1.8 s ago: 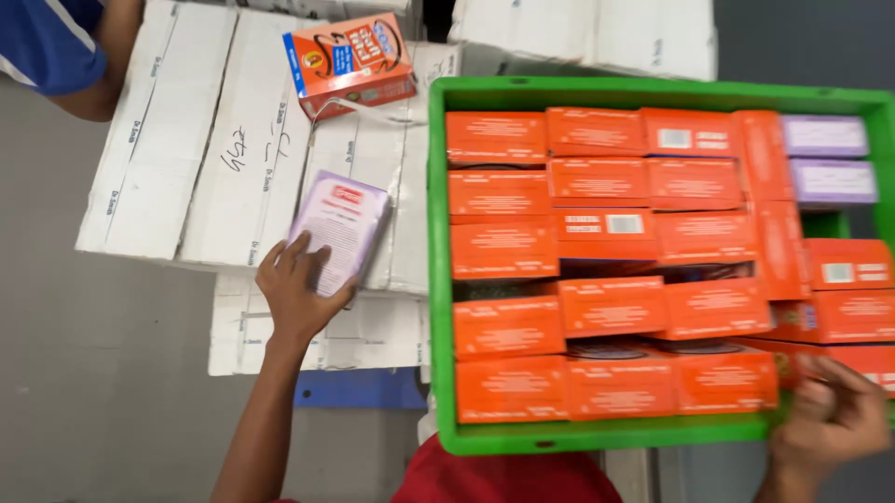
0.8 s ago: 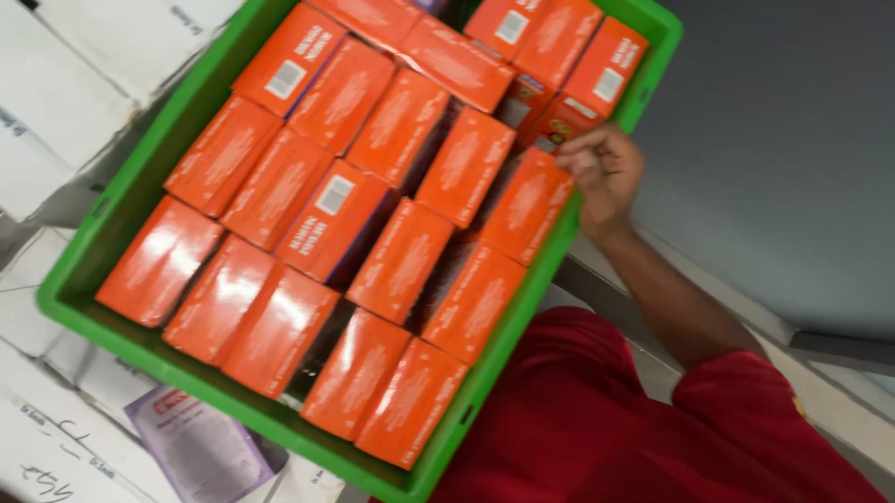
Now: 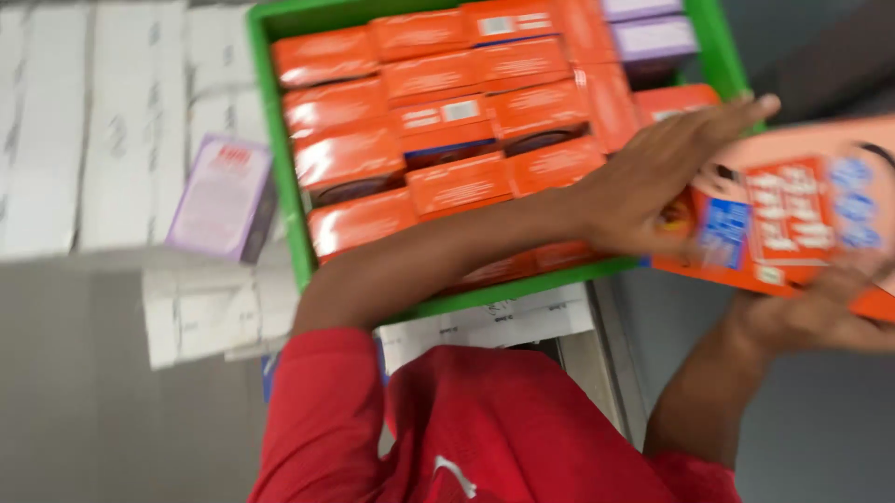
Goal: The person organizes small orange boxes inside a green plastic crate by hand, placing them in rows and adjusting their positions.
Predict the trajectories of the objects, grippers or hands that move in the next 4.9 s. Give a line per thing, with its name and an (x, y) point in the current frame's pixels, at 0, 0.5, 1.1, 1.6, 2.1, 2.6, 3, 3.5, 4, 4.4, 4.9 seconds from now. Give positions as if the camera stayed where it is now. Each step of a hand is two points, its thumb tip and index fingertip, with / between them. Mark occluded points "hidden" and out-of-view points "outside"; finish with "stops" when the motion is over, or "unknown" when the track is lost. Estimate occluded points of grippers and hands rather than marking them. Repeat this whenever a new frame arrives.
orange spice box: (783, 217) (783, 207) (720, 184) (709, 189) (663, 193) (649, 238) stops
purple spice box: (222, 200) (222, 200) (222, 200) (222, 200) (222, 200) (222, 200) (222, 200) (222, 200) (235, 208) (182, 193) (693, 68)
left hand: (707, 268)/(772, 117) (634, 261)/(633, 201) (641, 258)/(623, 185) (639, 254)/(640, 181) (614, 104)/(605, 103) (599, 247)/(610, 169) (366, 226)/(334, 138) (226, 245)/(147, 227) (272, 229)/(210, 191) (241, 233)/(118, 196) (707, 143)/(725, 20)
right hand: (823, 232)/outside (842, 243)/outside (711, 211)/(782, 200) (687, 216)/(758, 202) (634, 252)/(672, 202) (671, 242)/(679, 182) (622, 173)/(666, 76) (600, 192)/(622, 141) (623, 174)/(642, 144) (646, 175)/(661, 161) (796, 143)/(861, 35)

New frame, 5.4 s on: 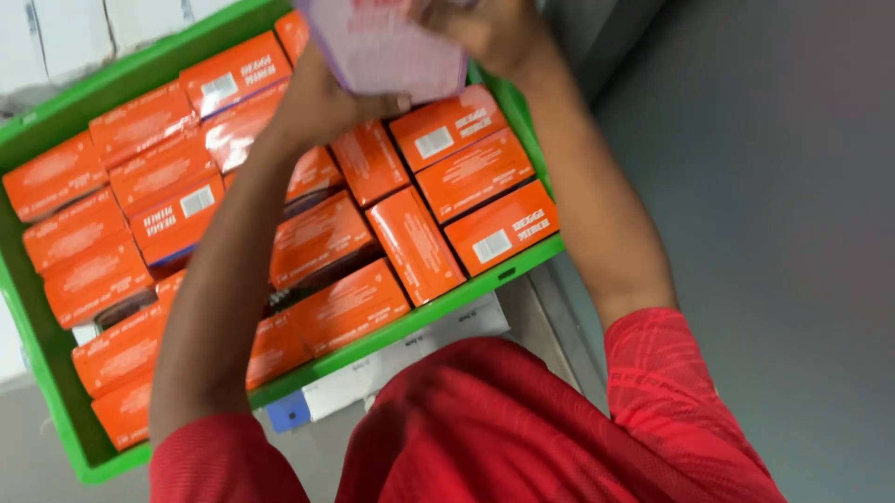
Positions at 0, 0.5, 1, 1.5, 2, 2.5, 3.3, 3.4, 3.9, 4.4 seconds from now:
purple spice box: (385, 42) (396, 34) (432, 81) (424, 76) (383, 96) stops
left hand: (405, 111)/(376, 33) (421, 121)/(388, 50) (402, 90)/(373, 48) (427, 89)/(380, 37) (387, 222)/(353, 160) (341, 319)/(310, 235) (337, 316)/(310, 227) (337, 313)/(309, 228) (335, 311)/(304, 227) (247, 281)/(237, 280)
right hand: (411, 14)/outside outside outside (432, 30)/outside (427, 40)/outside (393, 63)/outside (372, 89)/(385, 2) (361, 87)/(377, 4) (352, 92)/outside (349, 88)/(359, 17)

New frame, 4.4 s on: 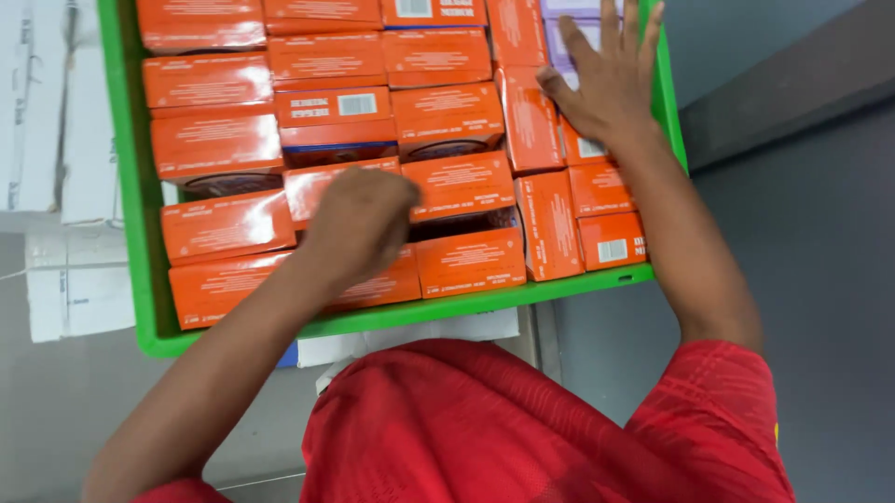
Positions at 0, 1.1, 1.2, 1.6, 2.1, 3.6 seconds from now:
left hand: (394, 202)/(396, 197) (454, 252)/(448, 164) (452, 247)/(442, 159) (454, 244)/(436, 149) (455, 255)/(454, 170) (463, 260)/(457, 174)
right hand: (538, 71)/(564, 16) (524, 91)/outside (527, 83)/(571, 16) (524, 85)/(555, 21) (538, 83)/(560, 20) (528, 79)/(562, 1)

